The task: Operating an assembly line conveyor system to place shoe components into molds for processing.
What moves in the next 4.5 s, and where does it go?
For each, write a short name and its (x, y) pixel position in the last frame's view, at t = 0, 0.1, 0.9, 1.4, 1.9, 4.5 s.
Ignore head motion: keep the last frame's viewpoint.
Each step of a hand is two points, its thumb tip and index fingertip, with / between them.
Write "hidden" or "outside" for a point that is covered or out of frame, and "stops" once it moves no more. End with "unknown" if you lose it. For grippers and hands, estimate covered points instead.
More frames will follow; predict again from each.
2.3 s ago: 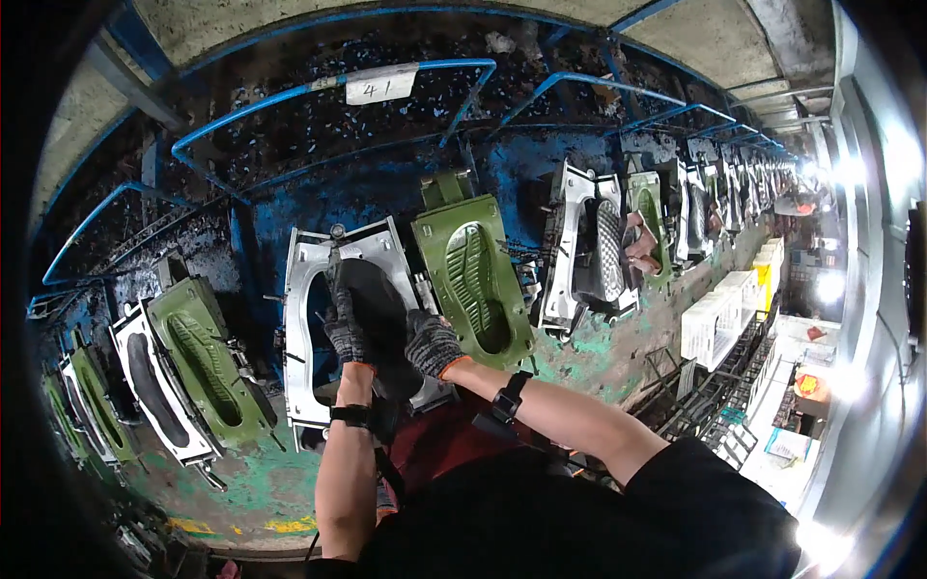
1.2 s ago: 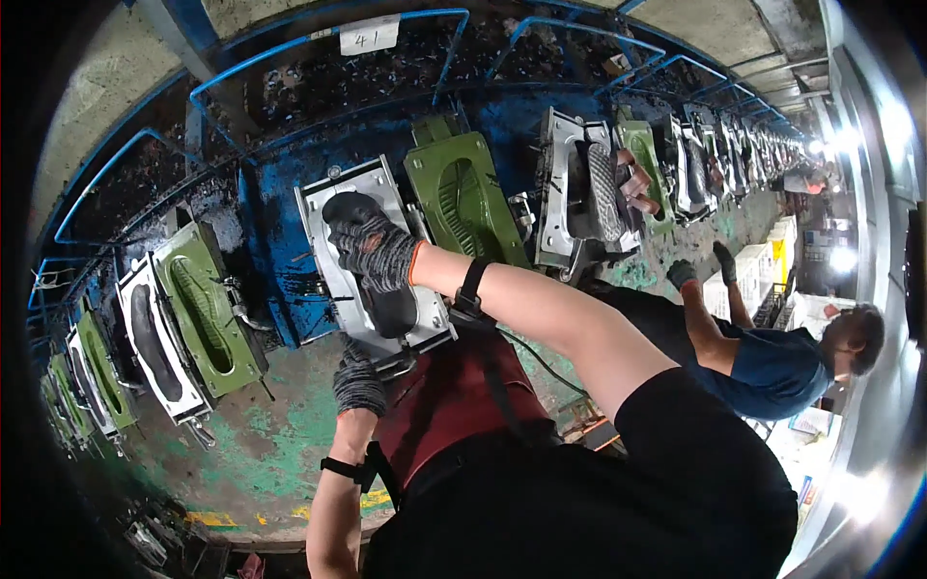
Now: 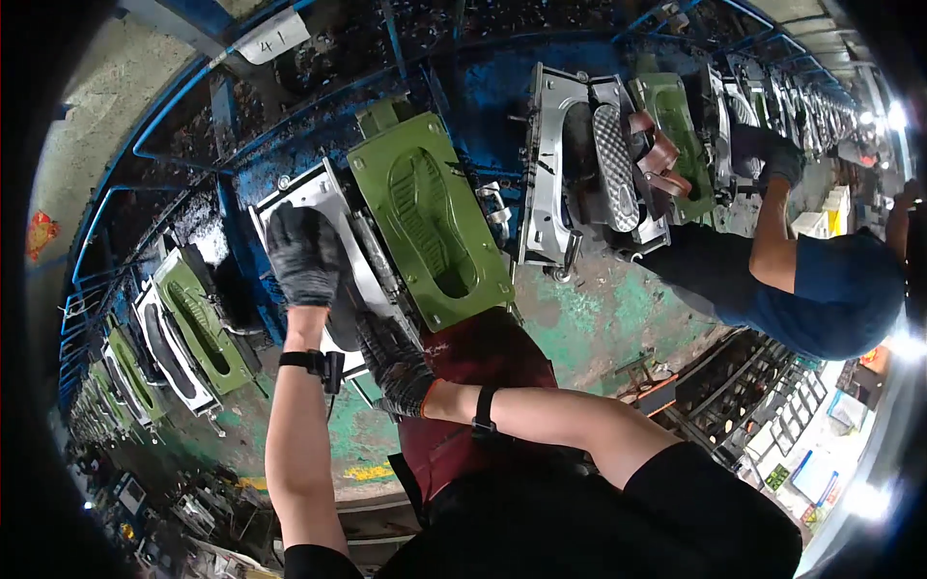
sandal upper with black insole: (339, 297) (327, 285) (309, 252) stops
silver hinged mold frame: (330, 268) (330, 268) (338, 265) (291, 258) stops
brown sandal upper with black insole: (656, 156) (656, 156) (656, 156) (656, 156) (617, 163) (640, 153)
patterned metal shoe last: (616, 166) (616, 166) (616, 166) (616, 166) (567, 166) hidden
left hand: (334, 231)/(311, 209) (353, 245)/(319, 213) (280, 285)/(302, 288) (575, 244)/(586, 221) (586, 197)/(584, 187) (598, 106)/(589, 108)
right hand: (383, 381)/(370, 339) (380, 374)/(371, 332) (411, 382)/(410, 376) (587, 275)/(591, 270) (627, 193)/(624, 185) (644, 161)/(639, 139)

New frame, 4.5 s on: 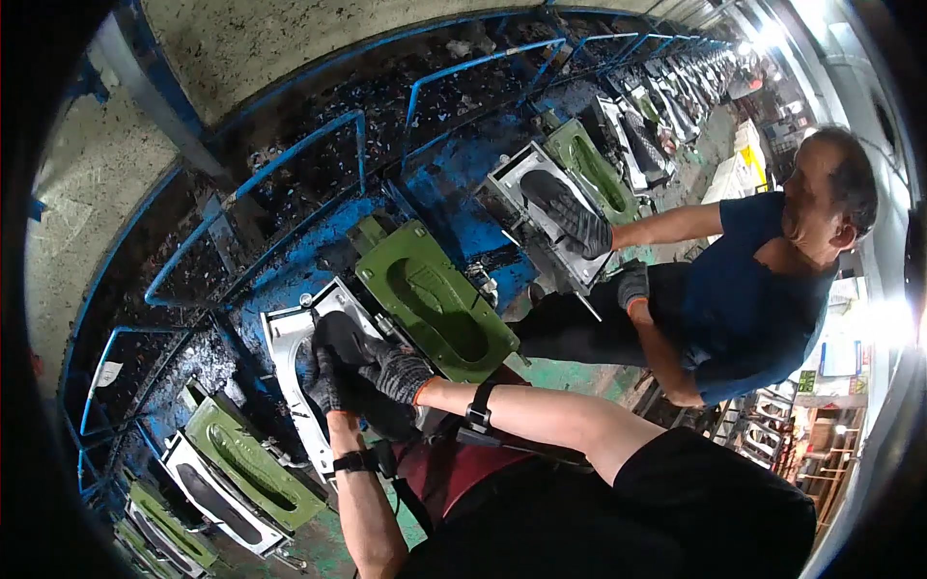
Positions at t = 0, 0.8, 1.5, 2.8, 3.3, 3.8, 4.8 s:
silver hinged mold frame: (301, 391) (301, 395) (333, 388) (350, 388) (359, 376) (336, 383) hidden
left hand: (321, 347)/(324, 339) (359, 462)/(319, 450) (372, 406)/(350, 393) (306, 358)/(294, 348) (310, 379)/(307, 367) (383, 378)/(397, 369) (698, 325)/(690, 321)
right hand: (371, 370)/(369, 343) (331, 373)/(324, 362) (402, 418)/(375, 392) (459, 444)/(464, 441) (462, 437)/(446, 426) (463, 425)/(459, 409) (696, 357)/(691, 362)

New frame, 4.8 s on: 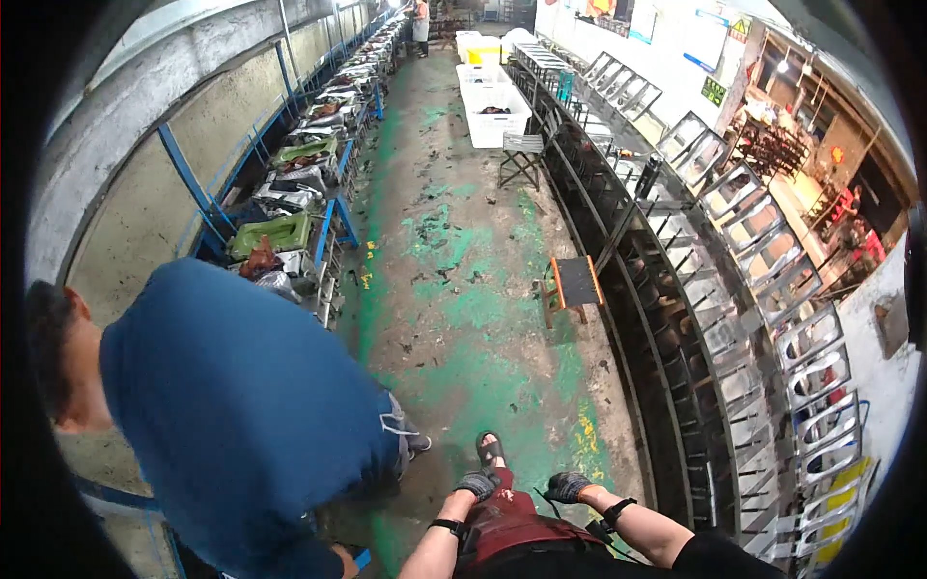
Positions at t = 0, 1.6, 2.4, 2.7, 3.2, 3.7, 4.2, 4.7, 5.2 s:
brown sandal upper with black insole: hidden (321, 100) (312, 106) (298, 108) (321, 133) (315, 120) (316, 129) (312, 122) (310, 108)
left hand: (500, 474)/(495, 467) (350, 125)/(350, 127) (307, 123)/(302, 129) (312, 128)/(309, 134) (325, 138)/(318, 146) (312, 132)/(308, 141) (319, 136)/(313, 138) (334, 121)/(322, 125) (351, 112)/(329, 122)
right hand: (546, 492)/(554, 488) (372, 123)/(378, 126) (325, 105)/(326, 104) (310, 108)/(311, 108) (339, 127)/(341, 130) (319, 116)/(317, 120) (340, 119)/(339, 123) (312, 125)/(307, 132) (313, 113)/(303, 118)

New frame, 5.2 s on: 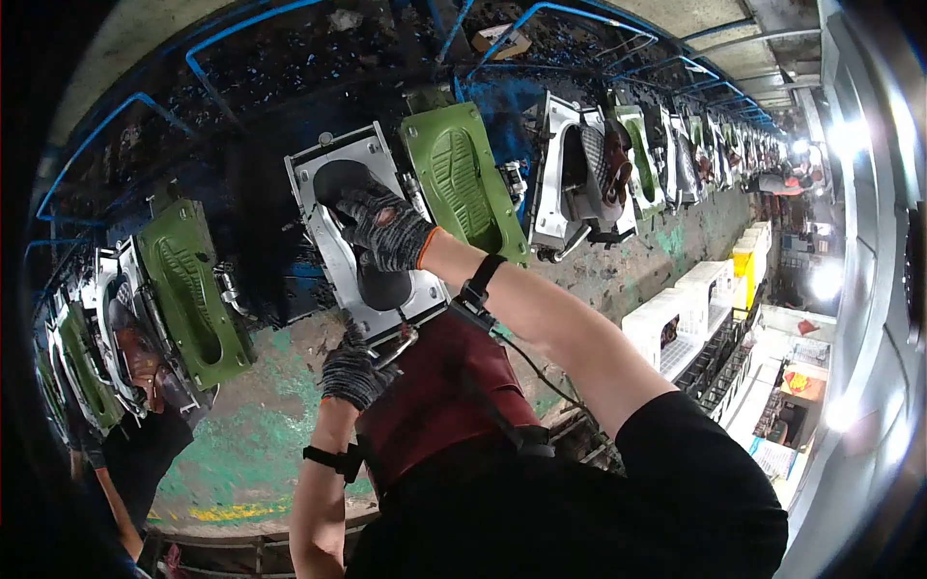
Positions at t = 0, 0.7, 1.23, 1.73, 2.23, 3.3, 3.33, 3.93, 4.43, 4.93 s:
brown sandal upper with black insole: (362, 232) (375, 229) (369, 232) (374, 225) stops
silver hinged mold frame: (333, 253) (335, 236) (335, 236) (335, 236) (330, 252) (350, 232) stops
brown sandal upper with black insole: (616, 162) (616, 162) (616, 162) (616, 162) (616, 162) (616, 162) (616, 162) (617, 168) (631, 133) (570, 206)
patterned metal shoe last: (595, 156) (595, 156) (595, 156) (595, 156) (595, 156) (595, 156) (595, 156) (595, 156) (555, 204) hidden
left hand: (388, 364)/(342, 313) (383, 220)/(351, 182) (380, 203)/(359, 176) (412, 205)/(368, 169) (416, 207)/(379, 168) (535, 217)/(532, 208) (561, 217)/(562, 207) (636, 214)/(632, 205) (553, 200)/(551, 190) (565, 244)/(547, 228)
right hand: (359, 240)/(339, 212) (414, 347)/(409, 291) (416, 362)/(409, 297) (412, 348)/(411, 293) (423, 364)/(407, 344) (542, 298)/(536, 277) (559, 282)/(557, 266) (632, 198)/(627, 194) (649, 152)/(648, 152) (597, 255)/(580, 250)

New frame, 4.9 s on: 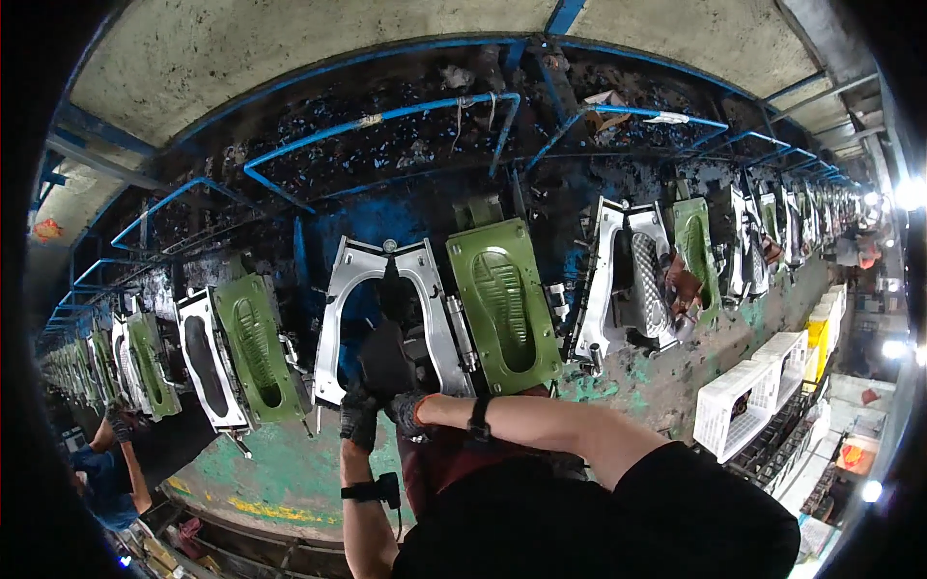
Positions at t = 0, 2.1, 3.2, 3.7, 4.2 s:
brown sandal upper with black insole: (387, 362) (416, 339) (410, 341) (413, 342) (411, 333)
silver hinged mold frame: (336, 321) (379, 363) (374, 339) (379, 346) (376, 347)
left hand: (380, 399)/(371, 377) (379, 316)/(356, 292) (428, 319)/(416, 285) (452, 329)/(420, 290) (348, 338)/(365, 334)
right hand: (396, 423)/(390, 410) (421, 440)/(427, 393) (439, 432)/(439, 395) (444, 460)/(449, 442) (454, 446)/(435, 431)

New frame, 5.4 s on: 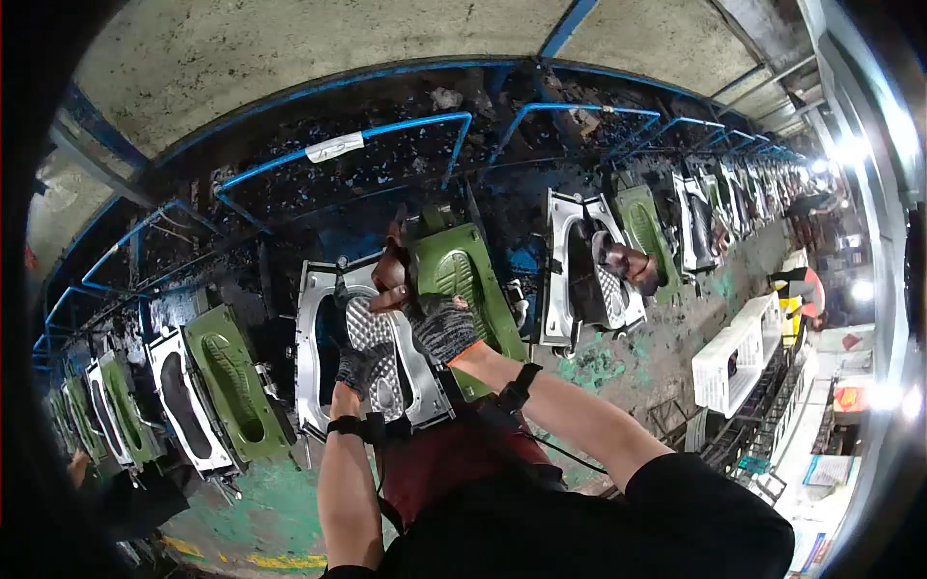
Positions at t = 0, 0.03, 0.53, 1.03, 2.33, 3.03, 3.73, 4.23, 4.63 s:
brown sandal upper with black insole: (392, 271) (402, 254) (363, 382) (379, 351) (394, 330) (371, 357) (381, 345) (370, 347) (371, 364)
silver hinged mold frame: (311, 350) (311, 350) (311, 350) (311, 350) (329, 339) (340, 365) (335, 355) (335, 355) (350, 362)
left hand: (372, 357)/(375, 342) (376, 359)/(379, 344) (346, 382)/(338, 371) (360, 327)/(349, 315) (385, 393)/(380, 374) (346, 385)/(333, 370) (412, 342)/(385, 304) (404, 339)/(376, 306) (384, 317)/(365, 293)
right hand: (411, 317)/(410, 304) (417, 309)/(413, 295) (369, 401)/(374, 381) (394, 347)/(406, 339) (353, 327)/(341, 313) (392, 427)/(377, 374) (418, 446)/(409, 401) (419, 464)/(404, 412) (435, 447)/(430, 428)

